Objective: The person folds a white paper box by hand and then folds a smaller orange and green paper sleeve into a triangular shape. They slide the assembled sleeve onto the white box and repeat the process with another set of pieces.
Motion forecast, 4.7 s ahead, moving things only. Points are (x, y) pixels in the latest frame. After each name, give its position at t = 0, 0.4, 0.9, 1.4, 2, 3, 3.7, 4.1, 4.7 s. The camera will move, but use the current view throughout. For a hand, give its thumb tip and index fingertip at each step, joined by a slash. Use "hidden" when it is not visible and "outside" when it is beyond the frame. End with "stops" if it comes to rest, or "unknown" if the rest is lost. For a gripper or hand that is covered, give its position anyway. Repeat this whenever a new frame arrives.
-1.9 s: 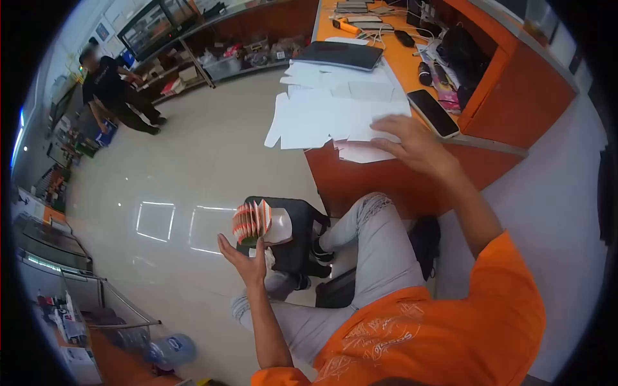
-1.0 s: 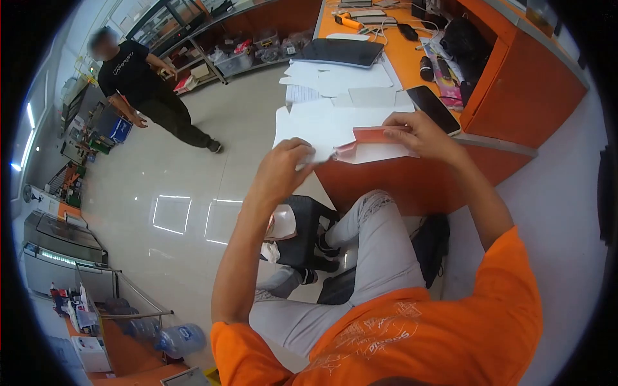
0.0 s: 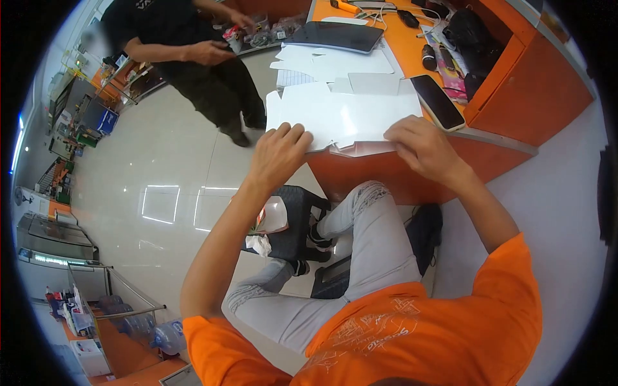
printed paper box with white inside: (346, 116) (342, 123) (338, 125) (342, 124) (341, 123) (347, 114) (334, 126) (336, 118) (337, 124)
stack of flat white box blanks: (346, 119) (342, 125) (338, 127) (342, 126) (341, 125) (348, 118) (336, 131) (337, 123) (338, 128)
left hand: (311, 149)/(300, 146) (305, 167)/(304, 156) (327, 162)/(309, 149) (323, 154)/(312, 148) (318, 147)/(309, 147) (329, 104)/(310, 72) (303, 118)/(298, 96) (299, 108)/(302, 91) (287, 109)/(299, 97)
right hand: (397, 145)/(392, 136) (396, 160)/(390, 151) (394, 166)/(388, 157) (391, 167)/(386, 159) (394, 153)/(390, 148) (388, 140)/(387, 138) (397, 127)/(393, 124) (392, 123)/(388, 120) (388, 121)/(387, 118)

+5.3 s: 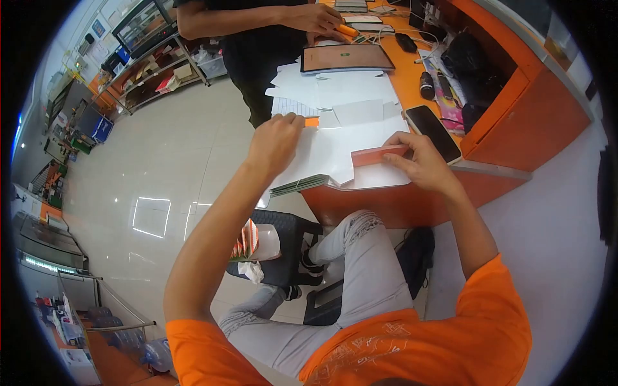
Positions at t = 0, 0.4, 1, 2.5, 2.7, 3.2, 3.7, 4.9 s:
printed paper box with white inside: (336, 150) (332, 152) (325, 155) (344, 125) (361, 128) (368, 132) (374, 127) (373, 132)
stack of flat white box blanks: (337, 154) (334, 156) (326, 153) (334, 127) (345, 129) (347, 141) (352, 157) (361, 166)
left hand: (290, 136)/(297, 129) (295, 144)/(297, 139) (254, 124)/(235, 108) (371, 170)/(363, 155) (370, 162)/(360, 157) (370, 157)/(352, 151) (362, 134)/(357, 134) (342, 148)/(341, 148)
right hand: (386, 157)/(386, 153) (386, 152)/(388, 146) (386, 162)/(386, 158) (396, 160)/(393, 157) (410, 160)/(406, 157) (409, 164)/(406, 160) (406, 173)/(423, 140) (412, 154)/(435, 132)

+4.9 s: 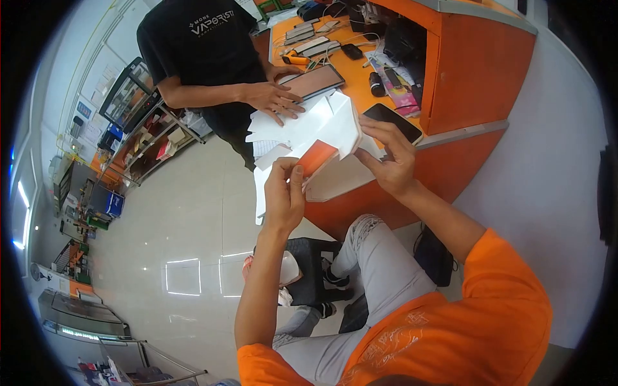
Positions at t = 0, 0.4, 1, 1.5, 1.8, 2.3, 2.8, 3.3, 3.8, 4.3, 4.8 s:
printed paper box with white inside: (317, 147) (310, 149) (259, 117) (99, 254) (279, 320) (304, 344) (316, 341) (320, 346) (280, 313) (271, 313) (271, 315)
stack of flat white box blanks: (333, 176) (333, 177) (305, 174) (302, 174) (295, 177) stops
left hand: (300, 167)/(301, 167) (291, 168)/(293, 168) (237, 131)/(239, 130) (112, 330)/(104, 323) (256, 345)/(252, 342) (300, 347)/(300, 345) (311, 340)/(315, 339) (313, 327)/(310, 324) (293, 325)/(303, 323) (297, 320)/(293, 317) (302, 326)/(296, 322)
right hand: (354, 151)/(362, 127) (354, 156)/(359, 136) (362, 184)/(349, 177) (346, 183)/(339, 147) (303, 290)/(293, 266) (309, 329)/(309, 324) (323, 327)/(321, 322) (321, 323)/(318, 320) (307, 326)/(297, 313) (302, 313)/(297, 308) (301, 319)/(297, 317)

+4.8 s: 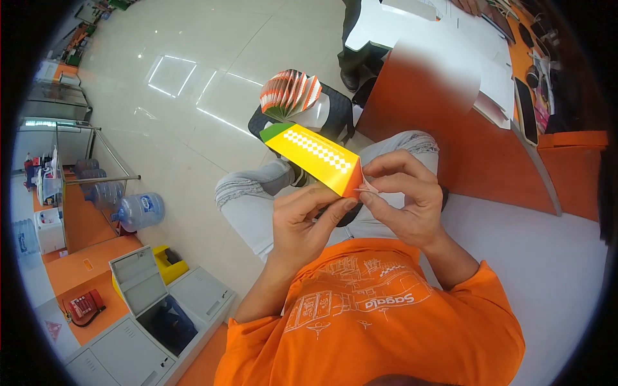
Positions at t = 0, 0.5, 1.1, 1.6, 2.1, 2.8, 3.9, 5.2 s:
printed paper box with white inside: (319, 159) (329, 154) (315, 166) (343, 163) (358, 222) (284, 181) (336, 187) (343, 180)
left hand: (349, 203)/(347, 192) (351, 205)/(354, 188) (361, 179)/(359, 159) (292, 177)/(259, 135) (385, 196)/(406, 142) (281, 165)/(263, 173) (321, 216)/(321, 210) (329, 205)/(336, 192)
right hand: (366, 196)/(365, 189) (372, 208)/(368, 195) (372, 167)/(375, 158) (402, 137)/(409, 138) (349, 140)/(337, 136) (344, 192)/(344, 180) (349, 211)/(350, 203) (348, 213)/(350, 204)

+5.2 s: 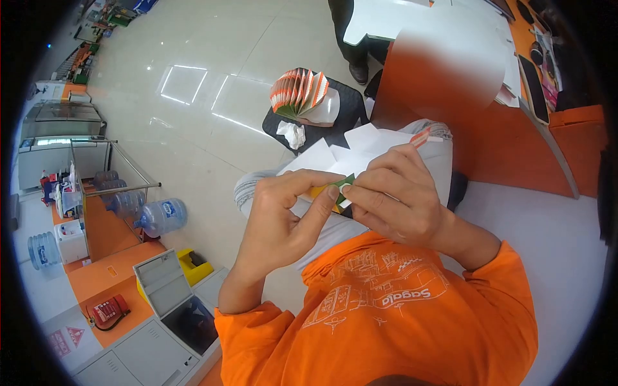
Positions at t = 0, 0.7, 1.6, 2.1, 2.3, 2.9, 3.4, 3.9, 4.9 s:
printed paper box with white inside: (348, 169) (345, 205) (363, 238) (401, 203) (377, 243) (352, 215) (366, 188) (361, 182) (346, 199)
left hand: (335, 194)/(342, 181) (325, 203)/(328, 205) (342, 226)/(351, 223) (346, 222)/(352, 221) (347, 221)/(349, 218) (349, 208)/(350, 202) (349, 219)/(360, 200) (346, 210)/(351, 199) (348, 224)/(345, 209)
right hand: (355, 201)/(355, 191) (349, 211)/(357, 197) (355, 232)/(364, 221) (354, 236)/(362, 226) (358, 231)/(367, 220) (380, 220)/(376, 214) (380, 214)/(375, 205) (374, 210)/(370, 200) (368, 218)/(361, 202)

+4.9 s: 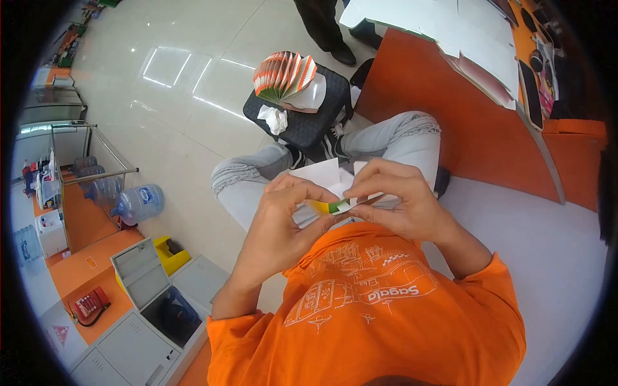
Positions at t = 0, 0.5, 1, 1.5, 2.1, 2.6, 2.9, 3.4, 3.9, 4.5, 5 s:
printed paper box with white inside: (333, 193) (350, 165) (320, 153) (314, 179) (316, 195) (296, 203) (297, 205) (290, 194) (308, 137) (349, 203) (329, 239)
left hand: (333, 219)/(331, 204) (333, 223)/(329, 217) (342, 214)/(343, 215) (332, 153)/(320, 173) (342, 196)/(340, 182) (331, 195)/(330, 176) (330, 194)/(328, 174) (331, 193)/(332, 176) (347, 173)/(355, 152) (333, 238)/(331, 218) (336, 221)/(327, 215)
right hand: (356, 214)/(349, 197) (355, 213)/(359, 205) (351, 174)/(359, 182) (346, 206)/(352, 205) (359, 184)/(359, 185) (358, 185)/(361, 187) (364, 185)/(366, 185) (366, 187)/(364, 182) (361, 171)/(362, 162) (348, 214)/(339, 212) (354, 224)/(350, 211)

